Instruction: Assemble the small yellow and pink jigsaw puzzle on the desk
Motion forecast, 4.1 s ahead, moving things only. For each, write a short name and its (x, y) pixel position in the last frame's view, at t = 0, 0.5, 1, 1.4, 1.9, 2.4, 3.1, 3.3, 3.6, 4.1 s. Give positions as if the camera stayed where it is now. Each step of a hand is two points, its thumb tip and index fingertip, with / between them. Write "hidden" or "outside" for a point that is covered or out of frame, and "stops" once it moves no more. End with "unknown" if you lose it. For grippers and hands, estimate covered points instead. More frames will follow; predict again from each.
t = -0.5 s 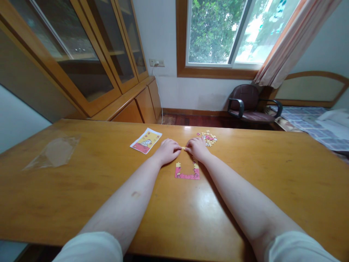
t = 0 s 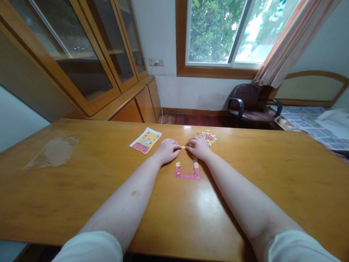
left hand: (180, 150)/(183, 150) (181, 150)/(183, 150) (178, 148)/(180, 149) (175, 145)/(178, 145) (167, 140)/(169, 139) (168, 142)/(171, 142) (171, 143)/(173, 144) (169, 144)/(172, 144) (170, 145)/(172, 144) (171, 148)/(171, 149)
right hand: (187, 147)/(187, 147) (187, 148)/(186, 148) (190, 142)/(188, 147) (187, 147)/(187, 148) (186, 148)/(186, 149) (191, 141)/(192, 145) (189, 143)/(191, 146) (189, 143)/(190, 147) (188, 143)/(189, 146) (186, 144)/(187, 147)

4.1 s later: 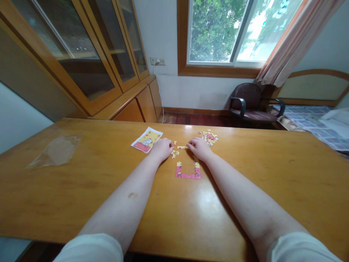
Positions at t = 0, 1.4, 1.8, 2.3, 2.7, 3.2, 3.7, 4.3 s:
yellow jigsaw piece: hidden hidden (171, 149) (172, 148) (176, 148) stops
small bunch of yellow jigsaw pieces: (174, 154) (181, 157) (183, 158) stops
left hand: (173, 147)/(172, 148) (171, 148)/(172, 149) (170, 148)/(172, 148) (171, 148)/(172, 148) (176, 149)/(175, 148) (178, 149)/(176, 148) (175, 146)/(177, 145) (178, 152)/(177, 152)
right hand: (187, 144)/(188, 147) (179, 158)/(178, 158) (180, 152)/(184, 158) (181, 150)/(184, 155) (183, 150)/(182, 149) stops

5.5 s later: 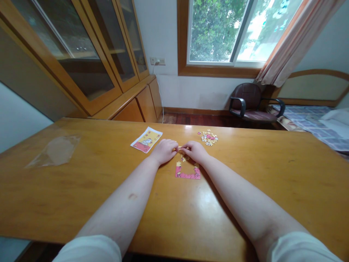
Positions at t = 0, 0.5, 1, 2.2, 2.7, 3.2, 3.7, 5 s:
left hand: (176, 151)/(177, 152) (176, 150)/(176, 152) (179, 148)/(178, 147) (176, 146)/(177, 144) (172, 147)/(178, 148) (172, 148)/(178, 150) (173, 148)/(178, 150) (171, 146)/(177, 144)
right hand: (181, 149)/(181, 150) (182, 150)/(181, 150) (182, 148)/(182, 149) (182, 149)/(182, 149) (181, 150)/(181, 150) (181, 149)/(181, 150) (182, 149)/(181, 151) (189, 143)/(186, 143)

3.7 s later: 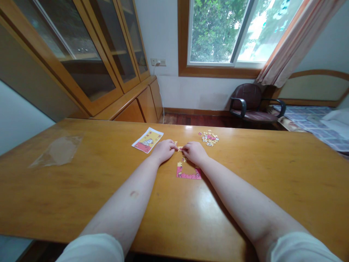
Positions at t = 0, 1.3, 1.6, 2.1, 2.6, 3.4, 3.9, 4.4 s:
yellow jigsaw piece: (176, 143) hidden (174, 147) stops
right hand: (183, 150)/(182, 151) (190, 143)/(187, 144) (189, 148)/(186, 148) (188, 152)/(185, 152) (189, 156)/(186, 157) (188, 155)/(185, 156) (186, 158)/(183, 157) (184, 156)/(185, 155)

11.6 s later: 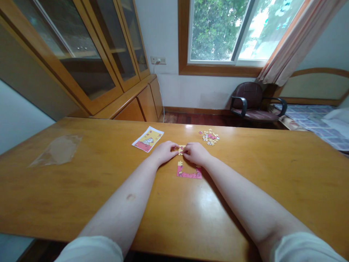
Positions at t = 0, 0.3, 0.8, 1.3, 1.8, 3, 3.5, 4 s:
left hand: (178, 152)/(179, 149) (178, 152)/(179, 149) (178, 152)/(179, 151) (178, 152)/(179, 150) (178, 151)/(179, 150) (181, 159)/(173, 159) (181, 155)/(173, 158) (180, 149)/(180, 152)
right hand: (184, 154)/(183, 154) (183, 154)/(182, 154) (184, 154)/(182, 154) (187, 150)/(184, 150) (191, 153)/(192, 153) (188, 164)/(188, 162) (187, 162)/(185, 161) (182, 151)/(181, 150)

